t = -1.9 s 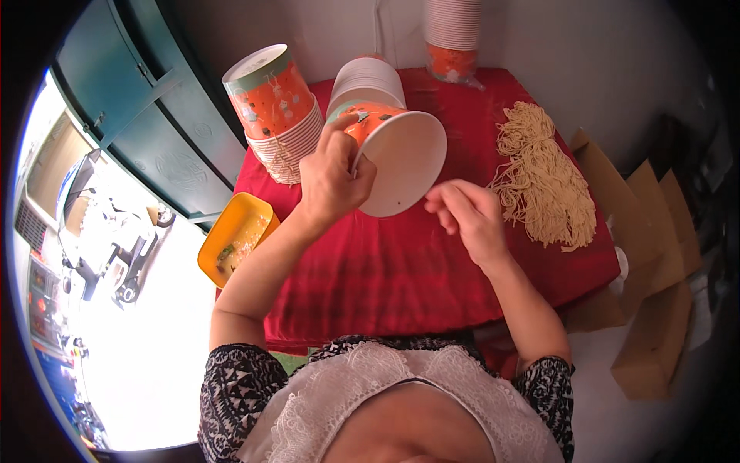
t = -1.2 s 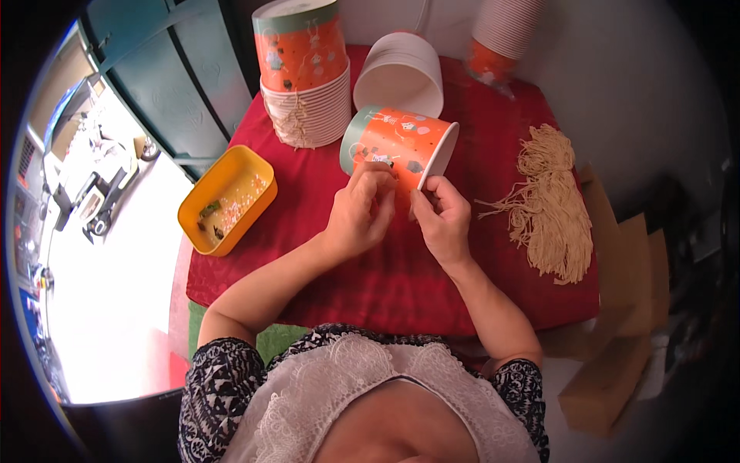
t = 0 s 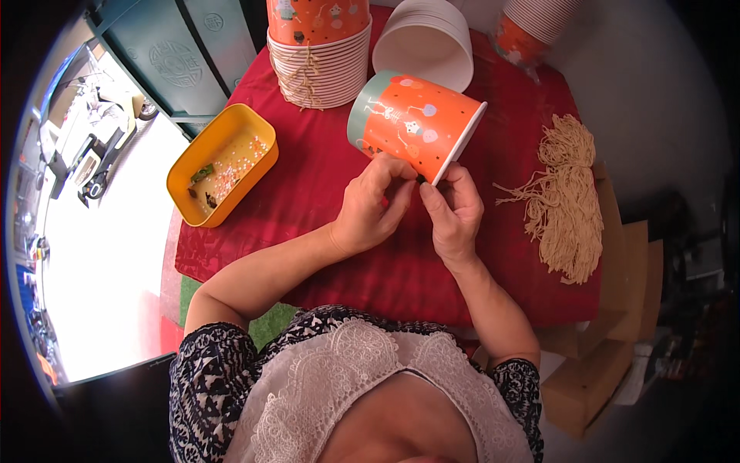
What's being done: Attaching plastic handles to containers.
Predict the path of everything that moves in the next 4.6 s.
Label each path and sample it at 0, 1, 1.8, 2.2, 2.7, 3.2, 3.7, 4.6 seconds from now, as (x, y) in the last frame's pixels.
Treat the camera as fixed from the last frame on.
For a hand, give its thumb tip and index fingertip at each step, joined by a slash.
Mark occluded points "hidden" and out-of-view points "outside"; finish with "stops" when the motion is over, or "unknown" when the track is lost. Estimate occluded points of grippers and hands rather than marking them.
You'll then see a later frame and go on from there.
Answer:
orange Halloween paper bucket: (416, 125) (439, 126) (434, 131) (409, 147) (412, 153) stops
left hand: (406, 190)/(407, 175) (410, 184)/(405, 171) (269, 115)/(265, 115) (218, 132)/(211, 137) (247, 114)/(256, 107) (295, 127)/(305, 122) (297, 131)/(306, 129) (305, 134)/(313, 136)
right hand: (424, 185)/(429, 174) (414, 188)/(422, 178) (484, 170)/(488, 165) (421, 213)/(429, 201) (527, 215)/(531, 209) (543, 198)/(540, 196) (535, 185)/(532, 185) (476, 228)/(485, 231)

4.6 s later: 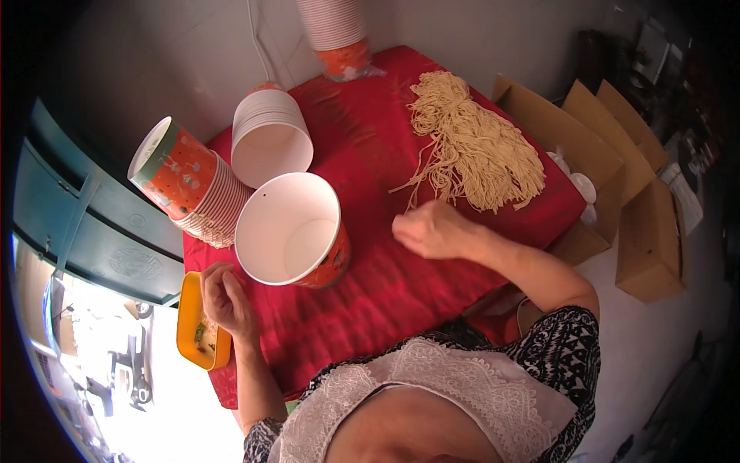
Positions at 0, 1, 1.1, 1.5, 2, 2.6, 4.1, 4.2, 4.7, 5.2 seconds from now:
orange Halloween paper bucket: (294, 231) (294, 231) (294, 231) (294, 231) (292, 232) (293, 233) (293, 223) (290, 223) (268, 214) (285, 216)
beige string handle: (416, 194) (353, 278) (359, 280) (413, 266) (413, 258) (410, 255) (415, 251) (415, 251) (422, 228) (430, 229)
left hand: (224, 272)/(230, 269) (345, 304)/(337, 290) (340, 302)/(336, 296) (346, 316)/(339, 313) (305, 302)/(299, 297) (282, 298)/(276, 298) (315, 260)/(312, 260) (313, 265)/(310, 265) (299, 248)/(295, 250) (324, 239)/(321, 240)
right hand: (400, 237)/(408, 233) (364, 276)/(363, 276) (372, 276)/(372, 275) (352, 315)/(351, 303) (346, 298)/(356, 301) (338, 275)/(356, 284) (330, 249)/(343, 276) (323, 252)/(338, 283) (316, 232)/(326, 250) (332, 226)/(348, 224)

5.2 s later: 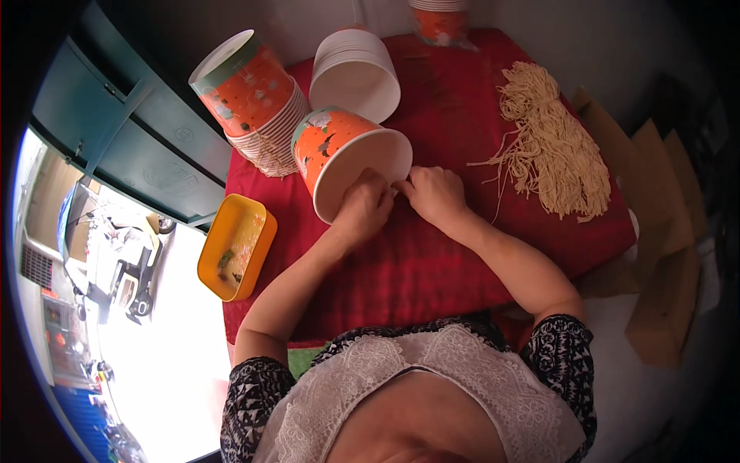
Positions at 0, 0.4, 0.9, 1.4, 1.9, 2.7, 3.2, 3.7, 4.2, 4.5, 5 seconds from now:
orange Halloween paper bucket: (349, 160) (355, 156) (357, 155) (357, 155) (357, 155) (360, 153) (359, 153) (363, 150) (366, 148) stops
beige string handle: (496, 214) (498, 212) (499, 204) (399, 205) (414, 211) (408, 203) (402, 186) (417, 211) (417, 211) (422, 212) (423, 214)
left hand: (388, 194)/(384, 193) (394, 176)/(396, 181) (400, 178)/(399, 184) (402, 183)/(397, 182) (401, 182)/(398, 182) (401, 182)/(396, 180) (398, 183)/(394, 182) (398, 187)/(398, 182) (391, 182)/(392, 170) (392, 181)/(391, 173) (397, 183)/(393, 176)
right hand: (399, 182)/(415, 185) (411, 185)/(414, 190) (414, 174)/(418, 179) (402, 220)/(413, 218) (413, 173)/(408, 164) (409, 176)/(410, 172) (406, 182)/(411, 185) (406, 170)/(406, 169) (408, 173)/(403, 166) (413, 167)/(403, 162) (409, 179)/(401, 174)

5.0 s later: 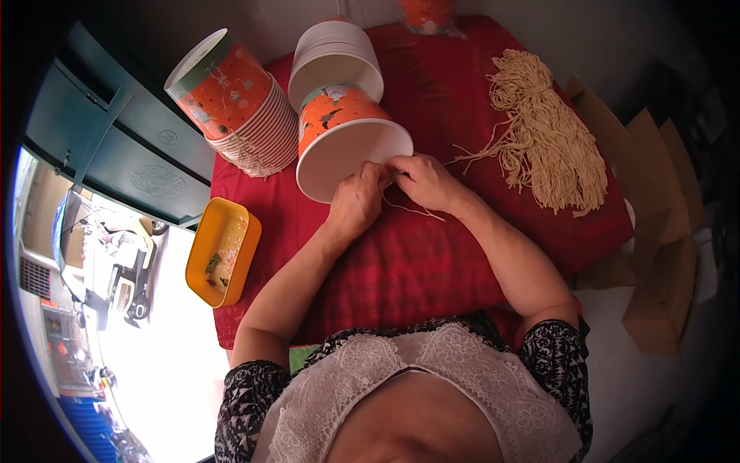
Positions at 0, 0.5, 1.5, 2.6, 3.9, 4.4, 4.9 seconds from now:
right hand: (395, 174)/(387, 170) (400, 175)/(392, 168) (397, 182)/(398, 177) (399, 183)/(397, 180) (415, 161)/(422, 163) (398, 174)/(400, 165) (392, 175)/(397, 170)

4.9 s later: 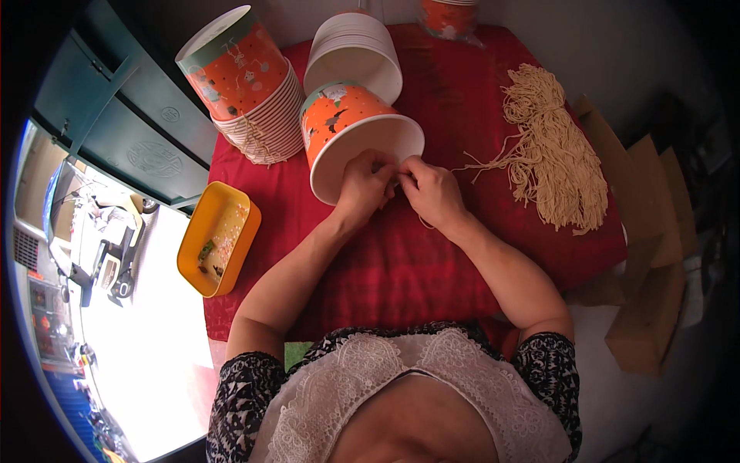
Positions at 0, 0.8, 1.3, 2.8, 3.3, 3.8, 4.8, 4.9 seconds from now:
orange Halloween paper bucket: (358, 140) (357, 138) (356, 139) (352, 138) (351, 138) (355, 134) (379, 191) (386, 188)
left hand: (392, 166)/(394, 167) (388, 178)/(385, 176) (389, 179)/(387, 175) (390, 179)/(387, 179) (383, 173)/(379, 174) (383, 173)/(376, 174) (356, 248)/(352, 125) (368, 251)/(370, 128)
right hand: (400, 176)/(405, 172) (401, 172)/(406, 171) (399, 174)/(403, 172) (402, 173)/(400, 173) (407, 176)/(409, 176) (409, 167)/(414, 168) (426, 117)/(423, 117) (418, 113)/(414, 115)

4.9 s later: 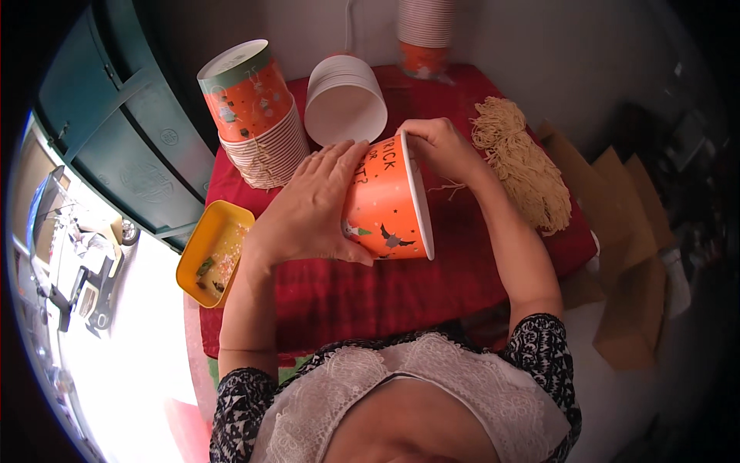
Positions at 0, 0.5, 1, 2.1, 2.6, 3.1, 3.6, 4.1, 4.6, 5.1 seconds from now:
orange Halloween paper bucket: (376, 199) (376, 173) (343, 167) (404, 204) (370, 192) (363, 184) stops
beige string handle: hidden (434, 145) (460, 148) (455, 212) (437, 246) (414, 211) (403, 223) stops
left hand: (362, 253)/(365, 144) (372, 217)/(353, 116) (347, 203)/(295, 121) (383, 257)/(351, 186) (384, 242)/(302, 183) (367, 220)/(299, 177) (349, 218)/(305, 184) (317, 222)/(287, 198) (317, 218)/(293, 197) (323, 217)/(302, 201)
right hand: (400, 138)/(397, 140) (421, 111)/(410, 103) (546, 165)/(538, 183) (481, 217)/(469, 185) (503, 274)/(492, 281) (533, 270)/(523, 276) (522, 278)/(515, 282) (518, 285)/(512, 290) stops

